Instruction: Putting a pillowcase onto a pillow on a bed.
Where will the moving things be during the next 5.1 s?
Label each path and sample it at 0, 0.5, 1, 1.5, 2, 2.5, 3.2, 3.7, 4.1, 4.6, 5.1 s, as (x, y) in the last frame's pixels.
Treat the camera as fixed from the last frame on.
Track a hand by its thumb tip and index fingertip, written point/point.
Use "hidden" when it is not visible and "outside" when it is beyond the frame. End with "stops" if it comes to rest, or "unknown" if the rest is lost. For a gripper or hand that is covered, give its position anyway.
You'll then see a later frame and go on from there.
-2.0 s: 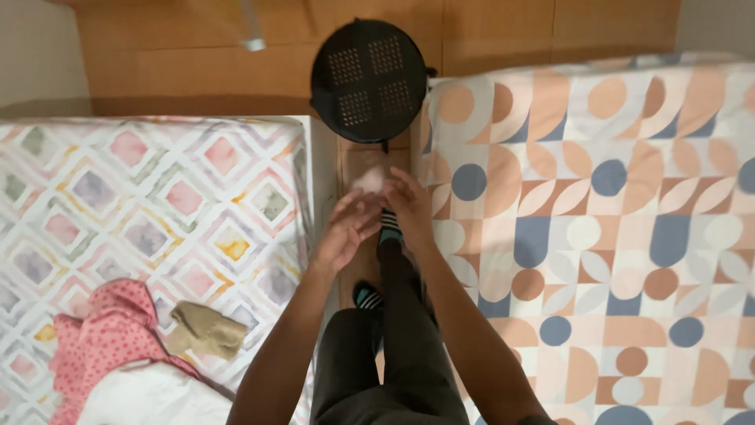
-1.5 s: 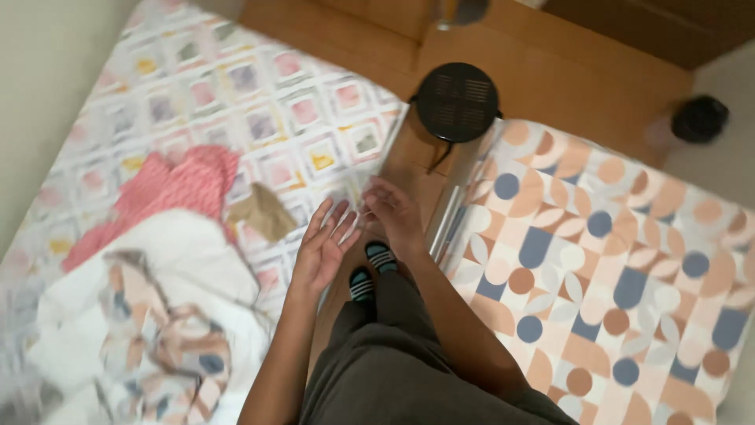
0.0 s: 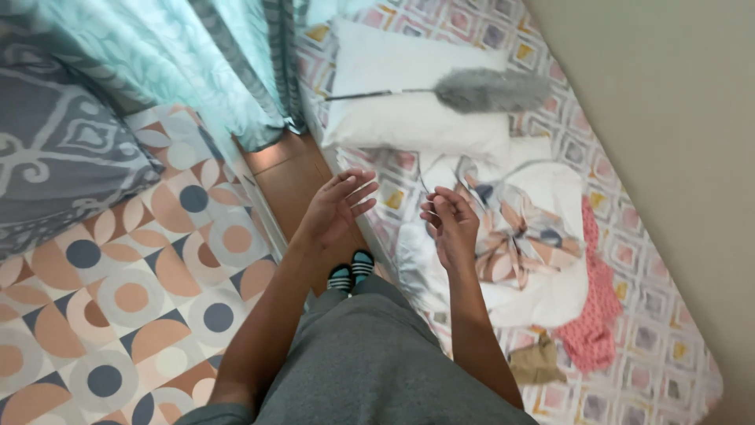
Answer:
white pillow: (413, 94) (413, 94) (413, 94) (401, 86) (418, 74) (471, 47) (463, 158) (439, 183) (450, 199) (434, 191) (442, 200)
fluffy gray duster: (472, 91) (472, 91) (463, 107) (464, 101) (475, 123) (501, 156) (507, 200) (533, 158) (510, 170) (486, 273) (501, 299)
left hand: (352, 180)/(360, 174) (283, 56)/(291, 54) (303, 37)/(309, 42) (348, 65)/(334, 57) (384, 21)/(377, 27) outside (500, 114)/(522, 113) (455, 162)/(482, 142) (459, 136)/(462, 129) (449, 155)/(470, 141) (474, 224)/(483, 207)
right hand: (441, 199)/(440, 189) (380, 71)/(378, 73) (368, 85)/(366, 91) (388, 78)/(382, 81) (386, 129)/(389, 134) (365, 144)/(376, 152) (363, 215)/(374, 224) (408, 201)/(415, 206) (395, 213)/(403, 218) (383, 269)/(386, 270) (393, 279)/(395, 282)

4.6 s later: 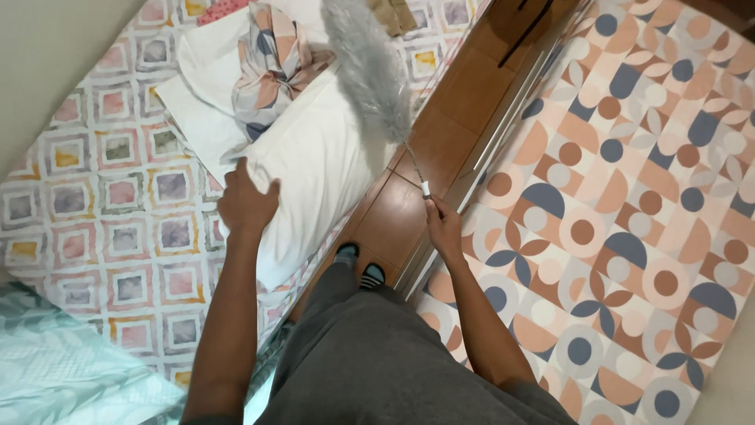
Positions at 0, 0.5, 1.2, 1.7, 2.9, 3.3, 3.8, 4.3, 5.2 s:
white pillow: (313, 177) (314, 158) (279, 55) (237, 113) (209, 153) (232, 99) (257, 96) (194, 111) (261, 169)
fluffy gray duster: (375, 83) (396, 46) outside (264, 67) (293, 26) (318, 43) (378, 88) (351, 35) (303, 96)
left hand: (271, 182)/(241, 163) (333, 119)/(308, 115) (230, 52)/(231, 52) (168, 123)/(169, 124) (194, 49)/(150, 37) (178, 86)/(156, 100) (224, 90)/(187, 87) (88, 138)/(98, 128) (301, 160)/(278, 139)
right hand: (429, 201)/(426, 197) (437, 187)/(437, 182) (433, 124)/(432, 105) (413, 152)/(412, 140) (405, 150)/(400, 139) (401, 150)/(399, 140) (418, 157)/(418, 153) (410, 150)/(408, 139) (390, 169)/(395, 162)

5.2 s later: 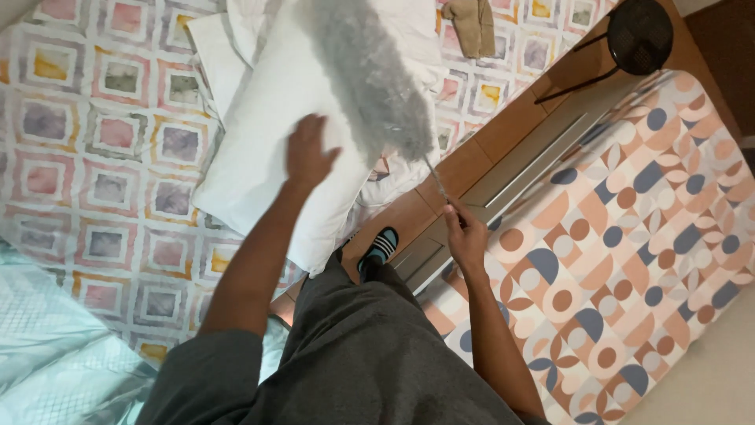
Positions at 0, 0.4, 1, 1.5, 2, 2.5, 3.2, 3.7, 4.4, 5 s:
white pillow: (289, 142) (315, 109) (316, 132) (306, 142) (326, 122) (299, 127) (131, 264) (141, 263) (129, 220) (133, 202)
fluffy gray duster: (377, 89) (441, 98) (424, 63) (284, 50) (361, 48) (337, 59) (106, 115) (113, 157) (167, 162) (174, 133)
left hand: (340, 150)/(322, 117) (361, 133)/(359, 118) (239, 61)/(226, 89) (267, 129)/(265, 131) (245, 40)/(263, 57) (233, 42)/(211, 27) (51, 290)/(17, 253) (104, 254)/(45, 253) (64, 188)/(17, 187) (156, 296)/(137, 280)
right hand: (448, 209)/(450, 198) (465, 234)/(467, 226) (463, 215)/(458, 198) (392, 183)/(388, 172) (383, 174)/(390, 166) (367, 190)/(373, 181) (320, 233)/(297, 202) (302, 235)/(287, 211) (310, 260)/(301, 233) (301, 230)/(293, 205)

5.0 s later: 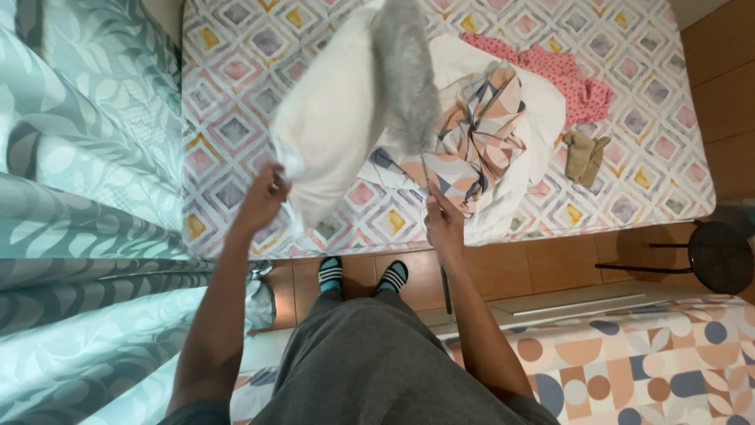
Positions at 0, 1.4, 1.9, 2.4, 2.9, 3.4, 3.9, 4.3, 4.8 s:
white pillow: (330, 118) (359, 115) (346, 186) (370, 121) (355, 109) (382, 114) (342, 116) (334, 93) (411, 118)
fluffy gray duster: (408, 89) (443, 90) (378, 77) (470, 94) (441, 99) (469, 114) (452, 110) (478, 96) (393, 110)
left hand: (290, 184)/(283, 168) (352, 137)/(343, 120) (328, 211)/(315, 172) (338, 143)/(324, 116) (347, 119)/(306, 69) (422, 115)/(408, 80) (375, 108)/(344, 64) (337, 36)/(321, 26) (334, 162)/(302, 132)
right hand: (429, 195)/(429, 180) (460, 203)/(462, 191) (434, 207)/(435, 192) (471, 212)/(475, 195) (450, 212)/(454, 198) (449, 231)/(455, 218) (448, 230)/(451, 215) (471, 209)/(472, 191) (431, 218)/(430, 202)

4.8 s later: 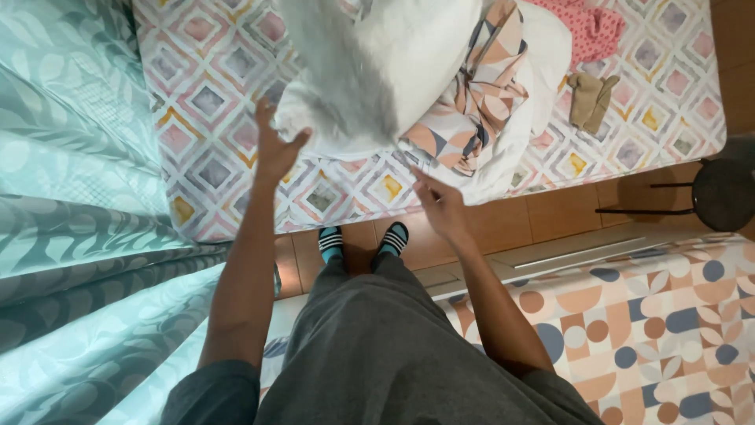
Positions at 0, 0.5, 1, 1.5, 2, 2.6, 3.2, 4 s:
white pillow: (389, 71) (355, 71) (371, 85) (366, 73) (356, 40) (325, 84) (315, 25) (335, 75)
fluffy gray duster: (352, 77) (404, 51) (462, 54) (406, 55) outside outside outside outside
peach and blue patterned pillowcase: (484, 94) (484, 94) (484, 94) (484, 94) (484, 94) (484, 94) (484, 94) (456, 70)
left hand: (307, 130)/(266, 98) (331, 139)/(299, 98) (326, 151)/(306, 130) (308, 145)/(276, 129) (263, 82)/(271, 108) (260, 161)/(267, 168) (209, 64)/(217, 64) (262, 118)/(257, 113)
right hand: (418, 187)/(416, 169) (436, 168)/(438, 154) (478, 164)/(484, 151) (449, 174)/(452, 155) (451, 116)/(462, 100) (360, 127)/(359, 102) (407, 156)/(414, 129) (430, 112)/(430, 109)

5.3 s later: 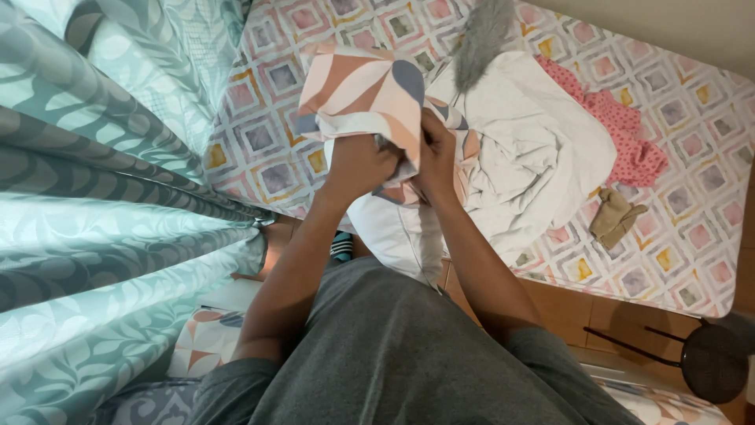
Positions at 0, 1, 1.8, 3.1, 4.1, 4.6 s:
peach and blue patterned pillowcase: (372, 106) (362, 78) (378, 102) (381, 105) (391, 107) (387, 111)
left hand: (395, 148)/(392, 140) (292, 34)/(308, 17) (395, 114)/(396, 116) (363, 110)/(365, 94) (395, 87)/(402, 76) (394, 60)/(395, 67)
right hand: (406, 125)/(401, 113) (425, 167)/(425, 157) (463, 86)/(458, 65) (440, 119)/(437, 115) (446, 89)/(456, 87) (456, 75)/(464, 73)

